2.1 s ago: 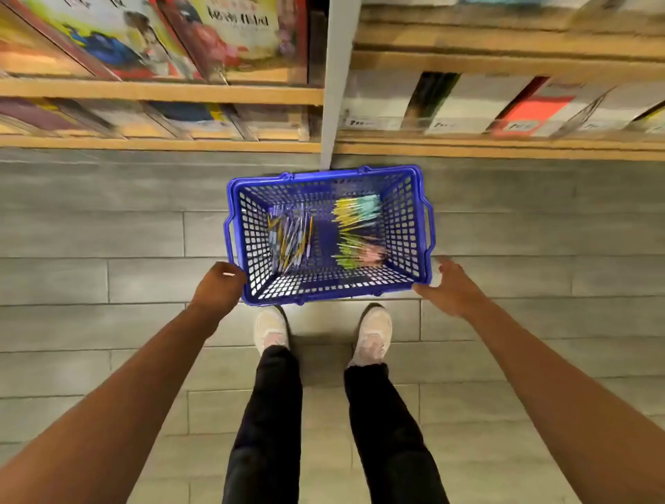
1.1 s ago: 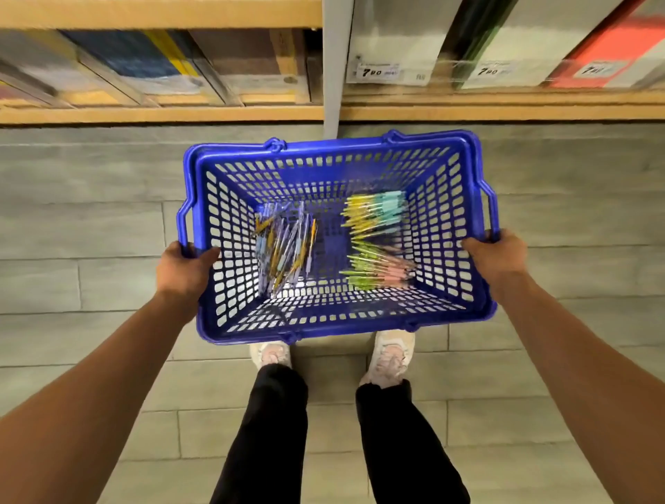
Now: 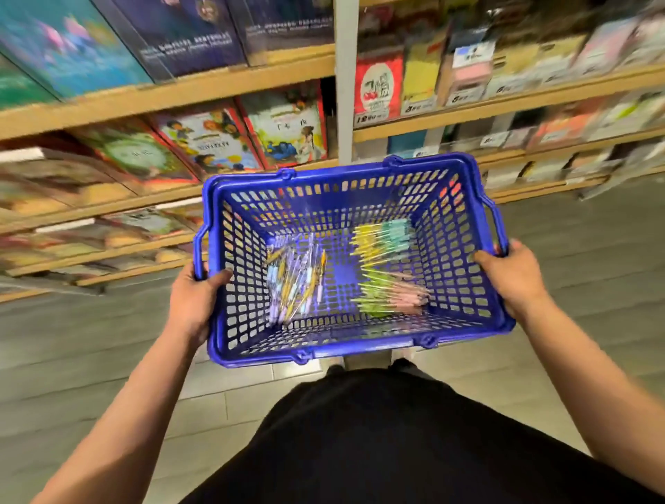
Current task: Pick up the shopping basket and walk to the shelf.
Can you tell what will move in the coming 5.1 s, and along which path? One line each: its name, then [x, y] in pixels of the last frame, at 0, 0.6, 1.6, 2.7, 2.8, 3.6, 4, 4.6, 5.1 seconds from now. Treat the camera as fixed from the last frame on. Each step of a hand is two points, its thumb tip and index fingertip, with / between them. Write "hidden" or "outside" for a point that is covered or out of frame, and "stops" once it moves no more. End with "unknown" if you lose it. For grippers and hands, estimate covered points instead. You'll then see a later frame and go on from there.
blue shopping basket: [348, 260] [450, 285] outside outside outside outside outside outside outside
left hand: [233, 274]/[226, 264] [350, 235]/[347, 223] outside outside outside outside outside outside outside
right hand: [474, 256]/[482, 251] [604, 346]/[616, 351] outside outside outside outside outside outside outside

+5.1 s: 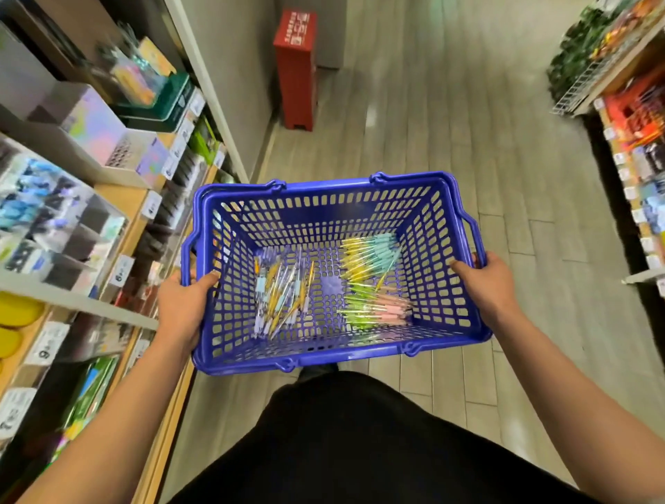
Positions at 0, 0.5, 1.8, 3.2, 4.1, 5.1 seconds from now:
blue shopping basket: [332, 274] [287, 175] [239, 203] [245, 279] stops
left hand: [219, 274]/[206, 277] [188, 195]/[182, 200] [204, 295]/[204, 303] [230, 332]/[231, 337] [222, 328]/[224, 334] [227, 331]/[223, 346]
right hand: [452, 259]/[466, 256] [379, 144]/[390, 143] [261, 134]/[262, 128] [259, 235]/[262, 231] [254, 239]/[255, 236] [254, 239]/[255, 229]

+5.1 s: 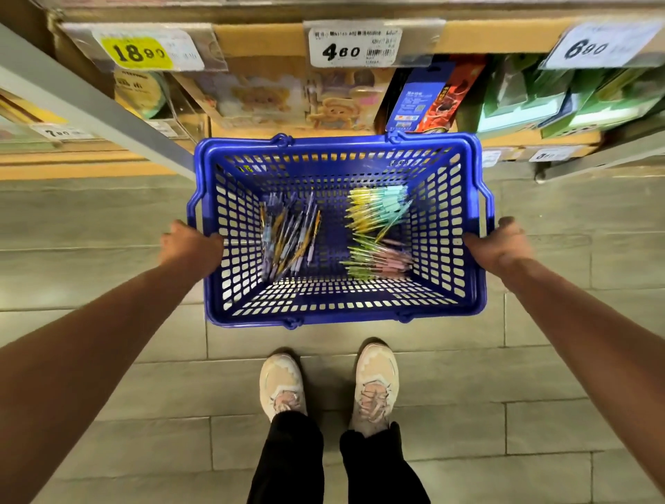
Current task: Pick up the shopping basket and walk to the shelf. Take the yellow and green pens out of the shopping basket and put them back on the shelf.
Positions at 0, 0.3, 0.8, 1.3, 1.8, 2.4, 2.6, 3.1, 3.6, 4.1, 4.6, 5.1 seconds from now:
blue shopping basket: [341, 231] [336, 247] stops
bunch of yellow and mint-green pens: [377, 209] [377, 209] [377, 209] [377, 209] [377, 209] [309, 214] [304, 216] [310, 221] stops
left hand: [216, 237]/[186, 236] [256, 248]/[263, 263] [338, 294]/[348, 304] [355, 236]/[357, 246] [331, 225]/[336, 232] [312, 201]/[314, 207] [316, 208]/[318, 211] [318, 207]/[325, 209] [317, 208]/[316, 211] [314, 205]/[322, 212] [313, 203]/[315, 207] [319, 209]/[318, 208]
right hand: [464, 234]/[492, 225] [429, 242]/[427, 235] [387, 316]/[384, 308] [396, 221]/[383, 217] [387, 213]/[381, 211] [378, 229]/[372, 227] [391, 226]/[379, 220] [325, 225]/[328, 225] [379, 216]/[371, 208] [362, 207]/[362, 207] [359, 223]/[354, 222] [371, 223]/[369, 219]

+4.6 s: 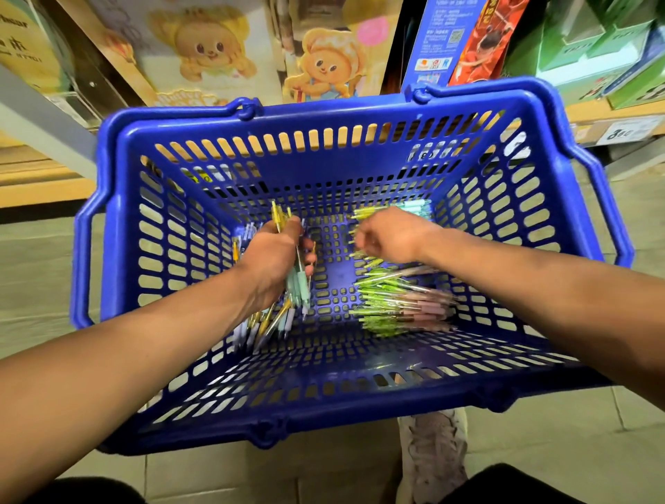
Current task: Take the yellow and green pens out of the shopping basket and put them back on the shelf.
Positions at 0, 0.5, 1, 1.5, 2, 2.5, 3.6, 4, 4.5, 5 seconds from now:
left hand: [298, 222]/[301, 230] [307, 230]/[306, 232] [307, 216]/[314, 222] [323, 232]/[305, 227] [307, 212]/[312, 230] [310, 228]/[298, 232] [307, 223]/[307, 230] [313, 231]/[303, 235] [311, 211]/[300, 228] [318, 220]/[302, 225]
right hand: [367, 251]/[361, 251] [384, 252]/[380, 248] [301, 233]/[303, 236] [406, 247]/[405, 251] [304, 237]/[311, 243] [385, 251]/[385, 250] [355, 227]/[349, 233] [398, 233]/[387, 233] [300, 240]/[304, 229] [367, 232]/[362, 238]

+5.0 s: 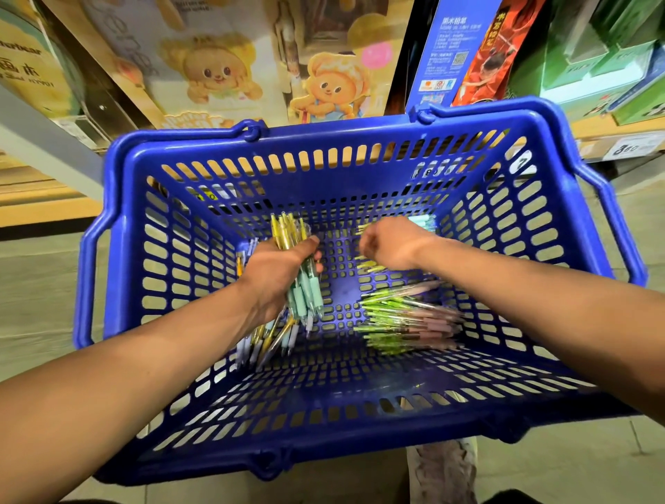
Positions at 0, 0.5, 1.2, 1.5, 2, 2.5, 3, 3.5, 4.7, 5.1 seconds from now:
bunch of yellow and mint-green pens: [298, 268] [299, 270] [297, 269] [295, 267] [296, 264] [300, 267] [297, 267] [332, 338] hidden hidden
yellow and mint-green pen: hidden hidden hidden hidden hidden hidden [339, 263] [377, 326] hidden hidden
left hand: [323, 237]/[307, 242] [324, 252]/[317, 256] [328, 240]/[318, 250] [325, 230]/[286, 244] [324, 240]/[310, 244] [328, 246]/[311, 247] [326, 237]/[321, 249] [361, 297]/[350, 310] unknown
right hand: [372, 248]/[367, 253] [409, 259]/[389, 254] [327, 255]/[317, 249] [316, 246]/[309, 237] [358, 245]/[347, 245] [412, 257]/[399, 258] [329, 264]/[324, 256] [359, 292]/[349, 303] unknown

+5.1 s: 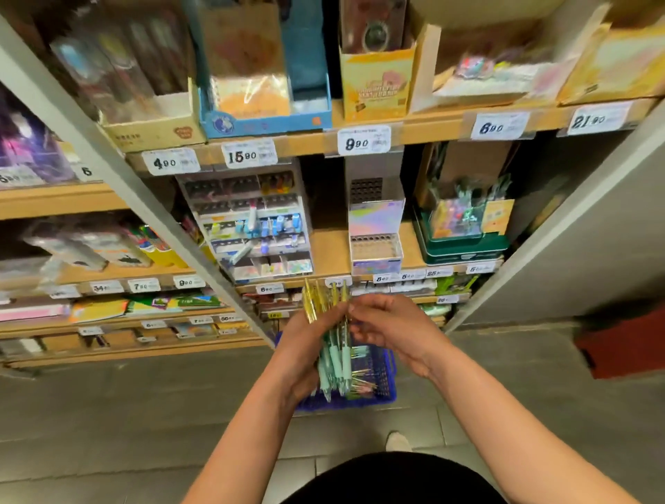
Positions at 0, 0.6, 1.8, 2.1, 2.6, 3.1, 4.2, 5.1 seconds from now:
bunch of yellow and mint-green pens: [326, 341] [343, 267] [335, 253] [337, 253] [341, 246] stops
yellow and mint-green pen: [345, 338] [358, 265] [356, 158] [349, 175] stops
yellow and mint-green pen: hidden hidden hidden hidden hidden [352, 232] [356, 176] [354, 176]
yellow and mint-green pen: hidden hidden hidden hidden hidden hidden [345, 244] [352, 212]
left hand: [345, 309]/[352, 306] [357, 242]/[363, 244] [348, 232]/[347, 238] [350, 233]/[349, 238] [354, 229]/[356, 230] [352, 225]/[358, 230] [346, 227]/[350, 235] [348, 225]/[353, 227]
right hand: [349, 311]/[344, 307] [362, 247]/[360, 248] [362, 153]/[360, 153] [352, 168]/[352, 168] [338, 211]/[352, 221] [350, 216]/[352, 217] [358, 167]/[357, 162] [358, 201]/[356, 201]

